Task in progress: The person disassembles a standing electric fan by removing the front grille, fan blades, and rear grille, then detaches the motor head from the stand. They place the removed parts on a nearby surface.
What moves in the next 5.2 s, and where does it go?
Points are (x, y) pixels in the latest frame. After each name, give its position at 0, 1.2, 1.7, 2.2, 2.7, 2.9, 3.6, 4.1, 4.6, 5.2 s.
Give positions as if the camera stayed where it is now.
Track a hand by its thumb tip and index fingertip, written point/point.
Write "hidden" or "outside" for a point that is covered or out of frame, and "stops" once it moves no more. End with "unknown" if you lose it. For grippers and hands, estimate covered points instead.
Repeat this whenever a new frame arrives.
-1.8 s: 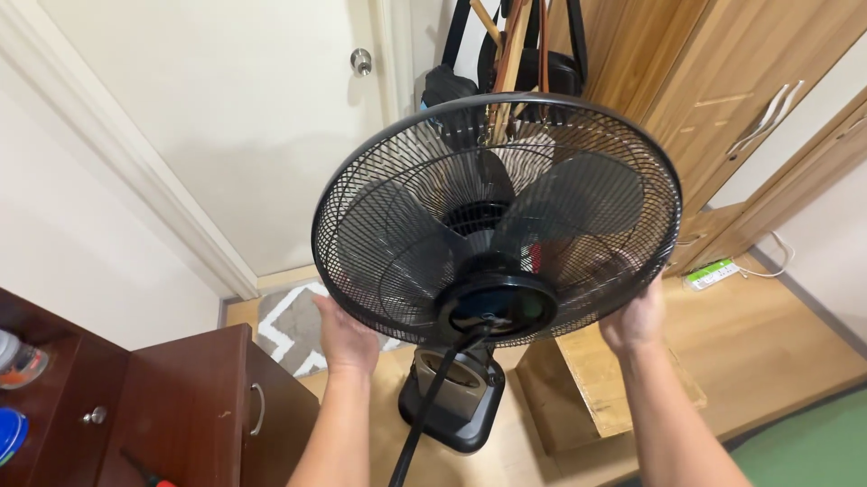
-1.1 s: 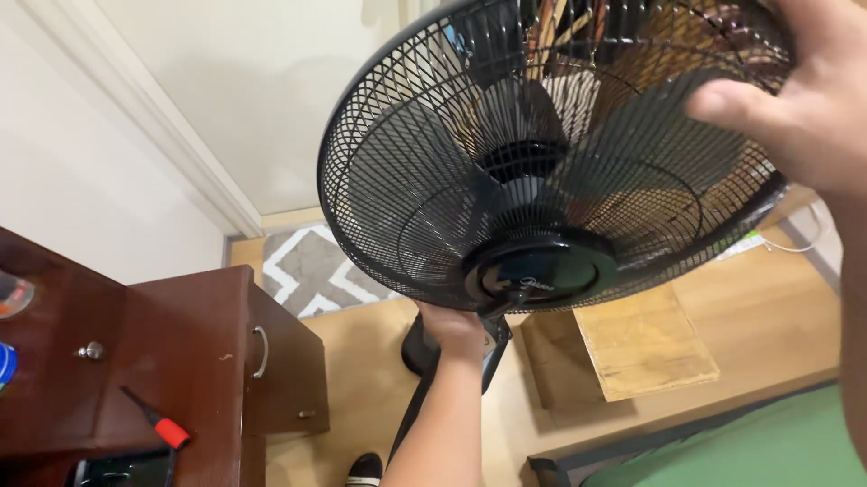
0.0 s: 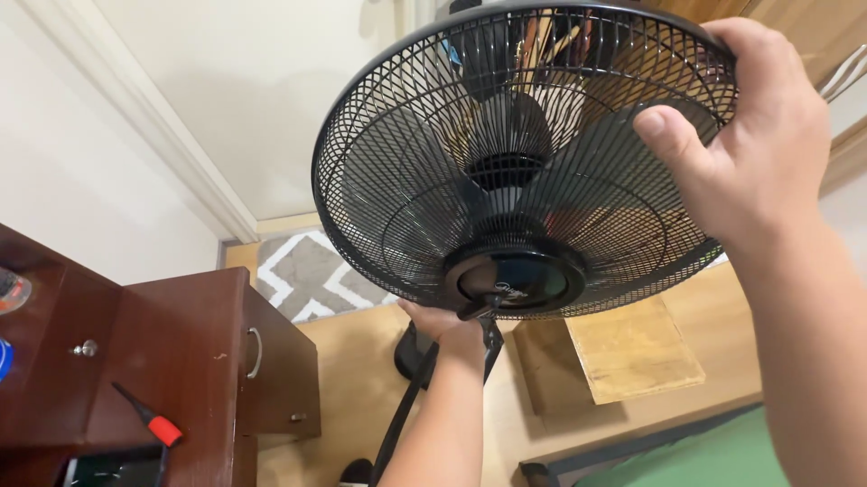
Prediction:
black wire front fan grille: (522, 200) (532, 223) (531, 223) (531, 229) (535, 223) (526, 223) (528, 215) (535, 213) (539, 214) (526, 206)
thin black grille retaining ring: (531, 160) (543, 195) (542, 194) (540, 200) (538, 192) (531, 195) (534, 179) (540, 176) (541, 178) (528, 172)
left hand: (398, 301)/(426, 277) (403, 306)/(427, 276) (401, 301)/(428, 274) (411, 301)/(438, 301) (409, 299)/(437, 285) (403, 293)/(430, 269) (305, 209)/(332, 210) (307, 219)/(329, 222) (332, 247)/(332, 240) (317, 237)/(334, 229)
right hand: (659, 136)/(716, 67) (601, 163)/(643, 35) (607, 162)/(654, 30) (497, 163)/(485, 43) (506, 167)/(482, 38) (533, 156)/(550, 13) (696, 255)/(678, 234) (688, 249)/(670, 230) (693, 238)/(674, 225) (694, 240)/(670, 223)

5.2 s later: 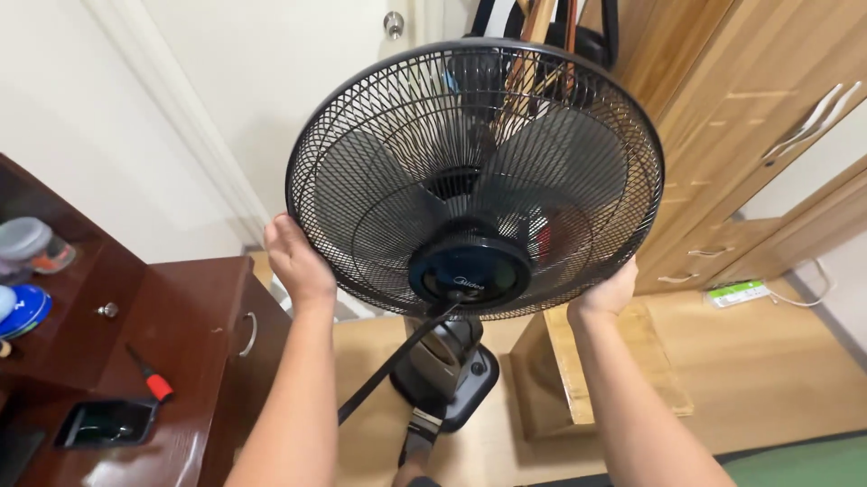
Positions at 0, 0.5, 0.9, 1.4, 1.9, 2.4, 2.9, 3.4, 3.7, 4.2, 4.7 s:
black wire front fan grille: (473, 210) (480, 212) (479, 198) (458, 255) (450, 294) (529, 295) (623, 283) (676, 263) (705, 265) (685, 303) (646, 358)
thin black grille retaining ring: (474, 180) (480, 180) (542, 139) (483, 245) (453, 237) (549, 271) (640, 264) (563, 189) (664, 152) (710, 210) (687, 219)
left hand: (279, 225)/(300, 223) (284, 238)/(288, 239) (326, 209)/(306, 225) (356, 261)/(347, 263) (328, 274)/(336, 273) (364, 256)/(381, 251) (476, 229)/(481, 246) (548, 217)/(553, 236) (635, 228)/(618, 237) (639, 303)/(611, 300) (663, 289)/(632, 288)
right hand: (634, 250)/(614, 234) (631, 265)/(611, 245) (611, 226)/(598, 219) (607, 252)/(579, 255) (587, 268)/(586, 297) (708, 279)/(685, 271) (820, 262)/(803, 279) (825, 278)/(813, 282) outside/(811, 272) (801, 417)/(783, 381) (737, 478)/(735, 445)

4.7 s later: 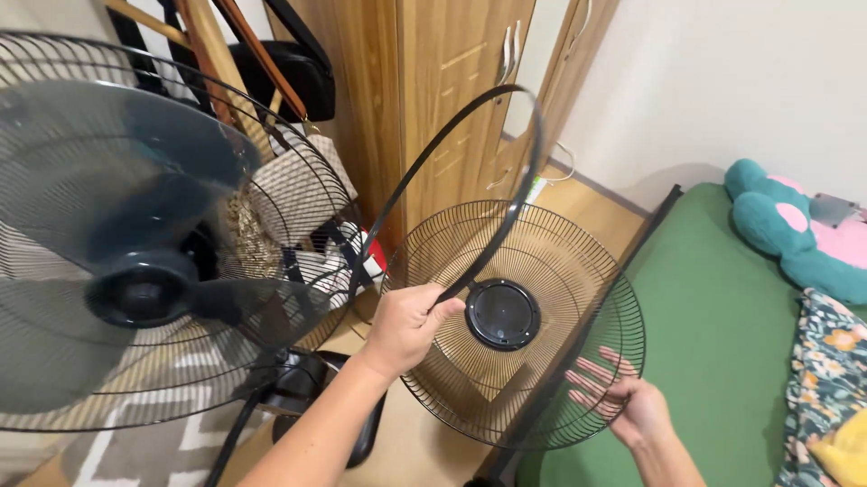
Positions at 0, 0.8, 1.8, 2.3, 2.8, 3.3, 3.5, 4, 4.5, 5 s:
black wire front fan grille: (508, 319) (501, 319) (496, 316) (494, 313) (499, 308) (495, 310) (494, 314) (496, 312) (499, 316) (489, 317)
thin black grille retaining ring: (447, 216) (544, 238) (500, 289) (475, 298) (445, 281) (509, 283) (500, 304) (502, 281) (677, 363) (684, 399)
left hand: (464, 301)/(442, 310) (529, 357)/(511, 357) (498, 397)/(502, 389) (497, 378)/(492, 375) (493, 356)/(490, 349) (510, 379)/(517, 370) (499, 384)/(501, 381) (495, 369)/(500, 360) (490, 398)/(497, 370) (467, 400)/(470, 389)
right hand: (614, 385)/(599, 352) (558, 373)/(557, 353) (551, 373)/(546, 373) (563, 373)/(568, 372) (529, 352)/(514, 354) (581, 339)/(579, 332) (571, 356)/(566, 349) (576, 353)/(569, 345) (699, 460)/(692, 455) (693, 481)/(693, 485)

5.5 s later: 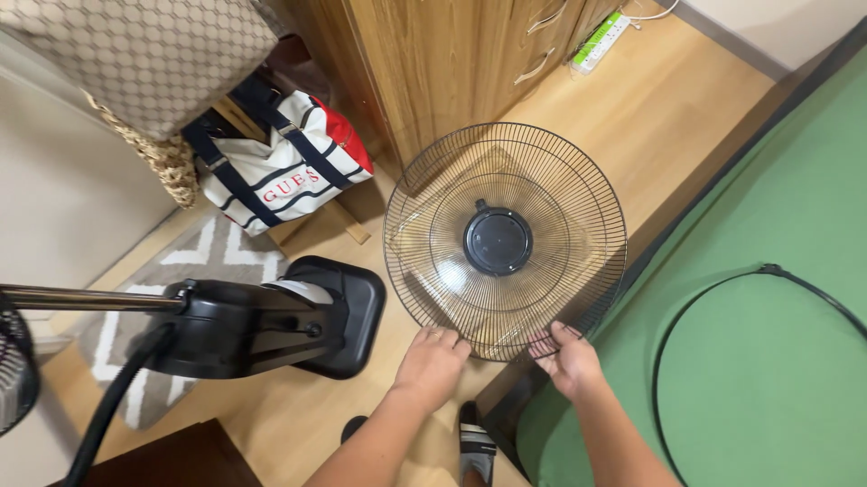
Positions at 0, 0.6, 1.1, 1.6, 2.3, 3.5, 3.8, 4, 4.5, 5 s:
black wire front fan grille: (501, 241) (503, 193) (544, 162) (540, 257) (522, 234) (488, 248) (481, 247) (481, 246) (481, 246) (491, 262)
left hand: (457, 366)/(461, 351) (478, 435)/(474, 292) (496, 440)/(470, 270) (315, 369)/(358, 299) (345, 401)/(381, 317) (414, 329)/(414, 306) (418, 327)/(418, 308) (420, 322)/(423, 310) (424, 318)/(422, 313) (416, 332)/(404, 327)
right hand: (557, 326)/(552, 323) (639, 309)/(627, 281) (730, 310)/(710, 274) (804, 252)/(761, 236) (736, 361)/(724, 296) (598, 300)/(601, 281) (648, 367)/(684, 358) (628, 418)/(671, 410) (621, 441)/(658, 422) (619, 434)/(662, 420)

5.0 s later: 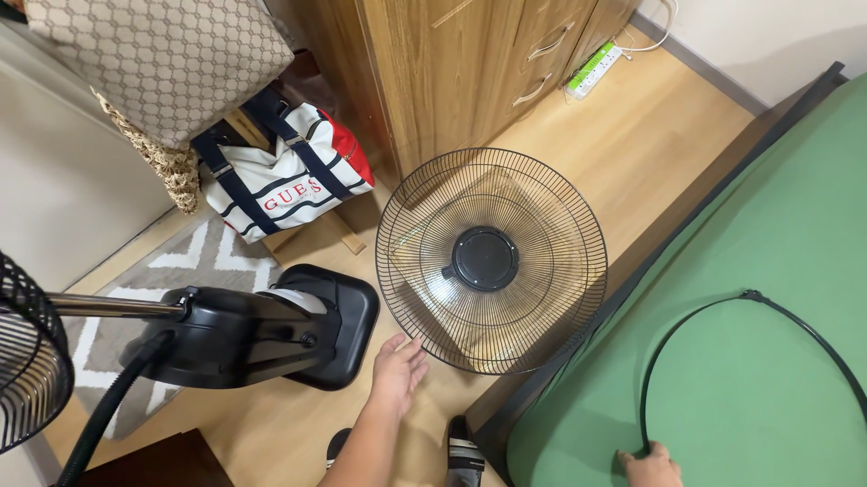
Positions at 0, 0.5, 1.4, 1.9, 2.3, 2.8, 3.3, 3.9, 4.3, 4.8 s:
left hand: (416, 341)/(405, 336) (413, 345)/(405, 339) (233, 480)/(226, 439) unknown
right hand: (615, 447)/(657, 434) (613, 447)/(660, 432) (458, 288)/(479, 213) outside outside outside outside outside outside outside

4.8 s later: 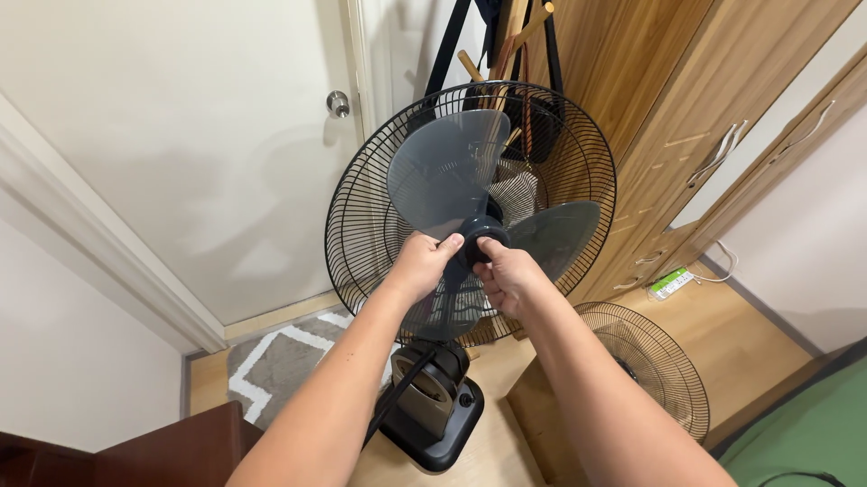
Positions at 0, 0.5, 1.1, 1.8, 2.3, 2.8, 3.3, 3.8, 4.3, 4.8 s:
left hand: (460, 235)/(444, 266) (472, 231)/(450, 243) (466, 236)/(445, 264) (474, 231)/(456, 249) (457, 230)/(444, 264) (456, 230)/(433, 264) (457, 231)/(438, 264) (456, 231)/(446, 258) (456, 228)/(455, 245) (459, 231)/(448, 255)
right hand: (483, 237)/(482, 265) (474, 266)/(484, 274) (488, 237)/(487, 255) (472, 258)/(498, 255) (499, 235)/(501, 260) (478, 271)/(487, 273) (491, 275)/(491, 249) (485, 278)/(496, 251) (469, 267)/(493, 239) (475, 259)/(499, 236)

